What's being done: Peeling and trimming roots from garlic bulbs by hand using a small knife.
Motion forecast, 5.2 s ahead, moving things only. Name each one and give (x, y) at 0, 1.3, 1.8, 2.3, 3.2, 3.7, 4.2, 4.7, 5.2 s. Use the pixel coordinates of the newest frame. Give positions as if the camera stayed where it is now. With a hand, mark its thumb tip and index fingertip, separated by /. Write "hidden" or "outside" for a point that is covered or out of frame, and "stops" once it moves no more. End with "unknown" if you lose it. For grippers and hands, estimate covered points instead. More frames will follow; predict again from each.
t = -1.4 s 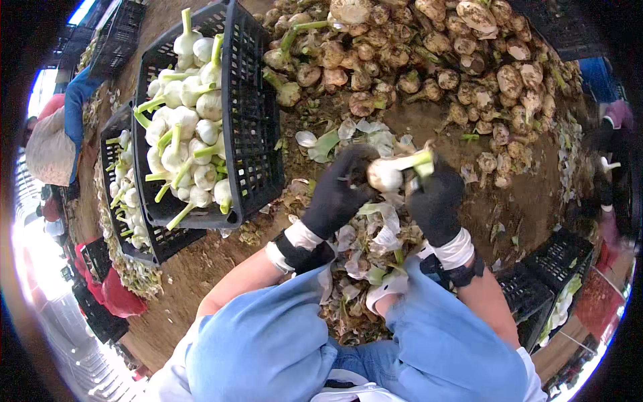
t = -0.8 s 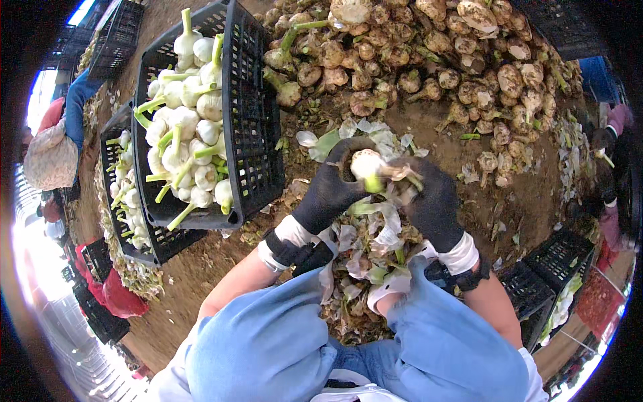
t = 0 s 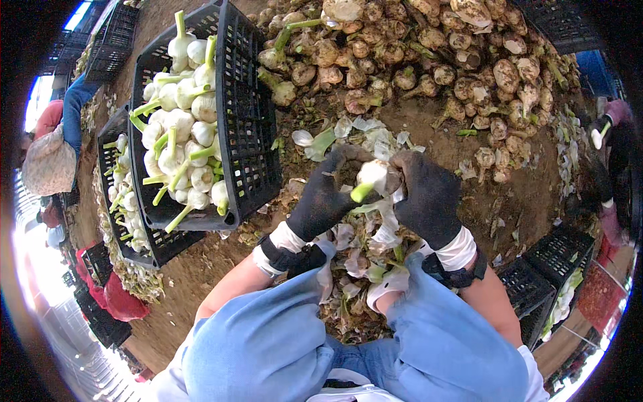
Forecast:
garlic bulb with green stalk: (376, 176) (321, 146) hidden hidden hidden hidden hidden hidden hidden
garlic bulb with long green stalk: (357, 100) (357, 100) (359, 102) (354, 164) (371, 180) (360, 168) (370, 181) (370, 186) (361, 182)
left hand: (376, 189)/(369, 154) (323, 158)/(327, 122) (310, 153)/(324, 121) (368, 188)/(350, 135) (375, 188)/(373, 156) (356, 162)/(367, 150) (377, 196)/(366, 152) (375, 184)/(381, 168) (382, 202)/(381, 180)
right hand: (397, 178)/(397, 165) (384, 195)/(373, 179) (382, 117)/(383, 100) (376, 167)/(375, 150) (391, 184)/(390, 170) (391, 191)/(387, 172) (404, 175)/(401, 154) (401, 182)/(399, 158) (391, 197)/(394, 168)

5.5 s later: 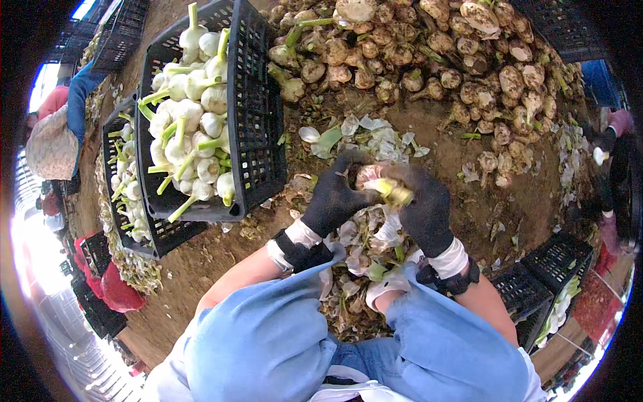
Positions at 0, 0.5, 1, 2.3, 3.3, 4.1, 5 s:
garlic bulb with long green stalk: (371, 180) (376, 188) (374, 190) (371, 183) (317, 144) (170, 91) (170, 91)
garlic bulb with short green stalk: (387, 91) (387, 91) (387, 91) (387, 91) (387, 91) (379, 156) (371, 161)
left hand: (383, 193)/(368, 157) (378, 206)/(372, 171) (376, 204)/(373, 166) (352, 181)/(362, 156) (323, 147)/(322, 124) (379, 177)/(369, 138) (389, 183)/(378, 149)
right hand: (396, 192)/(393, 178) (418, 177)/(424, 167) (399, 189)/(398, 172) (363, 203)/(379, 166) (407, 125)/(407, 103) (393, 159)/(388, 143) (394, 177)/(397, 160)

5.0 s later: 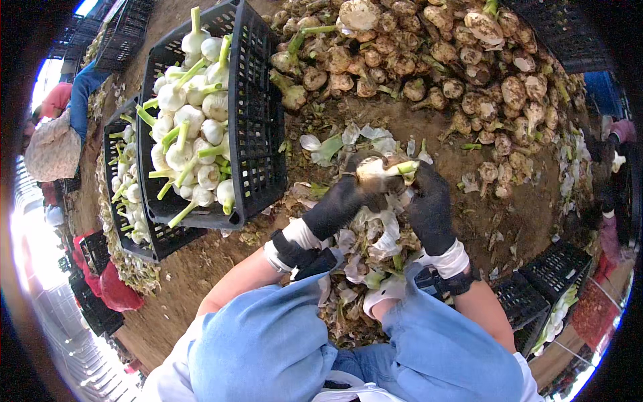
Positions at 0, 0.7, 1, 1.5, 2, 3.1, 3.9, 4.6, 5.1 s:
garlic bulb with short green stalk: (371, 172) (375, 179) (370, 179) (363, 154) (362, 155) (180, 155) stops
dirt-covered garlic bulb: (436, 98) (436, 98) (436, 98) (436, 98) (436, 98) hidden (380, 171) (397, 172) (534, 170)
left hand: (388, 194)/(378, 160) (384, 198)/(379, 154) (367, 193)/(369, 166) (361, 175)/(359, 132) (356, 182)/(349, 144) (262, 164)/(325, 124) (387, 191)/(382, 151) (380, 193)/(388, 161) (378, 204)/(383, 186)
right hand: (394, 189)/(397, 171) (404, 183)/(406, 166) (399, 183)/(402, 169) (394, 200)/(391, 167) (396, 192)/(395, 163) (437, 114)/(428, 91) (396, 167)/(395, 162) (399, 198)/(396, 178) (512, 191)/(513, 182)

